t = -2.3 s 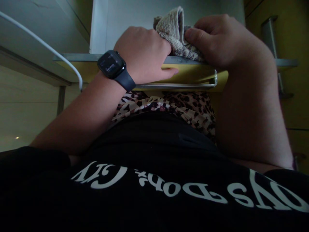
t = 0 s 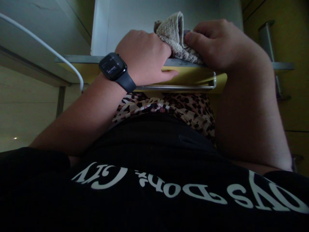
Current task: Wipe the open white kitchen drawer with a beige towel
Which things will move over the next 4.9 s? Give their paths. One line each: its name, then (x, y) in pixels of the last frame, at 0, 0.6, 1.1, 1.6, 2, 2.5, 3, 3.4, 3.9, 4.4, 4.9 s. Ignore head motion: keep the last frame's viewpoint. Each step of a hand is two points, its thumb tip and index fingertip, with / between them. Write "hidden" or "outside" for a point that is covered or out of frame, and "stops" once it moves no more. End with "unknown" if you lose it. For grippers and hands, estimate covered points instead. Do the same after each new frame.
right hand: (186, 38)/(196, 51) (187, 36)/(198, 50) (186, 36)/(197, 50) (186, 38)/(194, 52) (185, 37)/(199, 50) (186, 38)/(194, 51) (186, 38)/(198, 50) (187, 37)/(199, 50) (186, 38)/(193, 52) (186, 38)/(198, 50) (183, 34)/(188, 49)

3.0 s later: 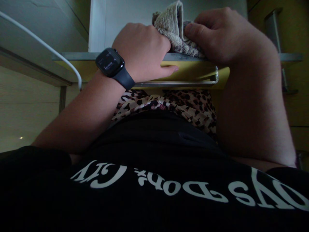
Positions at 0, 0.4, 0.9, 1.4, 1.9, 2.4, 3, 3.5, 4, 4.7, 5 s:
right hand: (186, 30)/(199, 44) (187, 29)/(200, 43) (186, 31)/(194, 45) (186, 31)/(199, 43) (183, 26)/(189, 42) (186, 29)/(195, 45) (186, 29)/(195, 45) (185, 30)/(195, 45) (186, 31)/(198, 43) (186, 31)/(195, 45) (186, 31)/(192, 46)

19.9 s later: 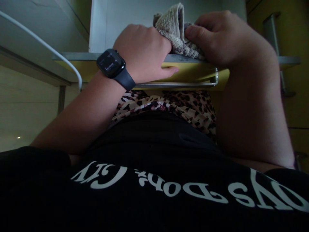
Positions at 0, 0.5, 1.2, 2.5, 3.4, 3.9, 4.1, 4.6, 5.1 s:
right hand: (187, 32)/(201, 45) (187, 33)/(197, 46) (186, 34)/(198, 46) (187, 31)/(198, 46) (186, 32)/(193, 47) (186, 32)/(199, 44) (187, 33)/(197, 45) (187, 32)/(196, 45) (186, 33)/(195, 47)

